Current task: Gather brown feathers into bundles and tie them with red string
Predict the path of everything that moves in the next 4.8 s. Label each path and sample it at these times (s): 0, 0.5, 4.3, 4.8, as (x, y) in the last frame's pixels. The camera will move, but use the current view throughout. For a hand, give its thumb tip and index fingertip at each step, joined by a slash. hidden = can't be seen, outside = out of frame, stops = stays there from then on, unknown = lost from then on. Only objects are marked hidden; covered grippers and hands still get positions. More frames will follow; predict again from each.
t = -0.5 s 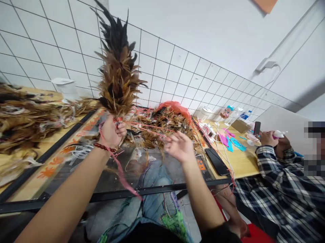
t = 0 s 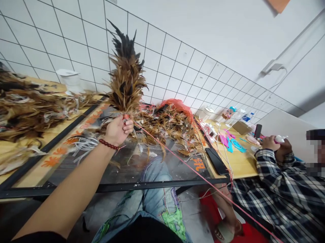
brown and black feather bundle: (126, 78) (145, 80) (137, 75) (148, 92)
red string: (185, 164) (168, 158) (129, 151) (200, 151)
left hand: (125, 115)/(131, 117) (145, 126)/(141, 128) (134, 122)/(131, 130) (131, 123)/(128, 128)

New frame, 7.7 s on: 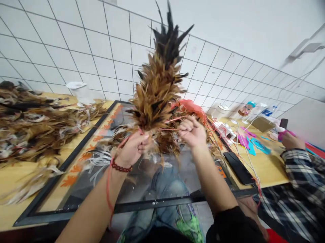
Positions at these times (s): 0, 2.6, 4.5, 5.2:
brown and black feather bundle: (158, 84) (186, 87) (181, 117) (169, 120)
red string: (122, 145) (173, 187) outside (168, 205)
left hand: (150, 136)/(147, 139) (182, 144)/(183, 152) (175, 167)/(175, 181) (166, 176)/(169, 165)
right hand: (188, 116)/(192, 123) (173, 132)/(172, 138) unknown

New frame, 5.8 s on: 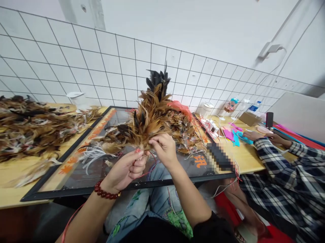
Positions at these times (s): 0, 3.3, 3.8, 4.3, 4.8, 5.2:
brown and black feather bundle: (151, 113) (153, 117) (172, 130) (154, 107) (129, 120) (95, 100)
red string: (151, 169) (120, 242) (138, 185) (76, 215) (152, 159) (118, 183)
left hand: (145, 152)/(146, 157) (153, 138)/(155, 146) (178, 164)/(180, 179) (150, 148)/(150, 162) (111, 170)/(109, 179) (112, 153)/(112, 159)
right hand: (150, 141)/(148, 145) (161, 166)/(157, 164) unknown

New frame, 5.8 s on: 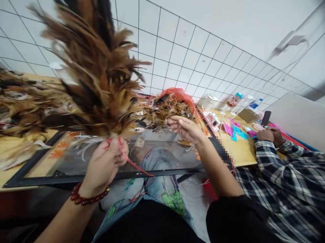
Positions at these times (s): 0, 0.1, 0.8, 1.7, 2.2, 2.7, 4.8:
brown and black feather bundle: (99, 74) (117, 77) (144, 95) (169, 119) (166, 109) (156, 110) (153, 93)
red string: (140, 169) (146, 172) (177, 156) (182, 191) (80, 194) (98, 224) (160, 145)
left hand: (124, 139)/(123, 150) (134, 140)/(132, 151) (135, 145)/(133, 150) (154, 151)/(149, 153) (146, 145)/(143, 159) (147, 157)/(139, 171) (136, 123)/(135, 120)
right hand: (173, 124)/(168, 120) (173, 132)/(166, 128) (186, 158)/(182, 164) (169, 151)/(161, 155) (153, 191)/(158, 194) (144, 159)/(150, 165) (153, 99)/(153, 103)

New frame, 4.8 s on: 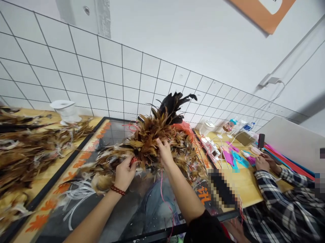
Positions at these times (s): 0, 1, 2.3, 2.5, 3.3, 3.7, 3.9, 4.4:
brown and black feather bundle: (155, 130) (131, 176) (135, 187) (135, 195) (132, 200) (131, 203) (131, 202) (133, 199)
red string: (162, 189) (160, 230) (148, 218) (139, 229) (133, 231) (124, 233) (120, 238) (143, 223)
left hand: (136, 162)/(135, 159) (140, 241)/(137, 234) (130, 223)/(124, 230) (131, 230)/(128, 229) (118, 237)/(114, 238) outside (108, 237)/(110, 232) (127, 236)/(130, 203)
right hand: (155, 139)/(155, 140) (176, 226)/(174, 228) (155, 215)/(154, 215) (146, 220)/(145, 223) (141, 220)/(140, 221) (131, 222)/(130, 225) (127, 227)/(128, 229) (153, 215)/(152, 218)

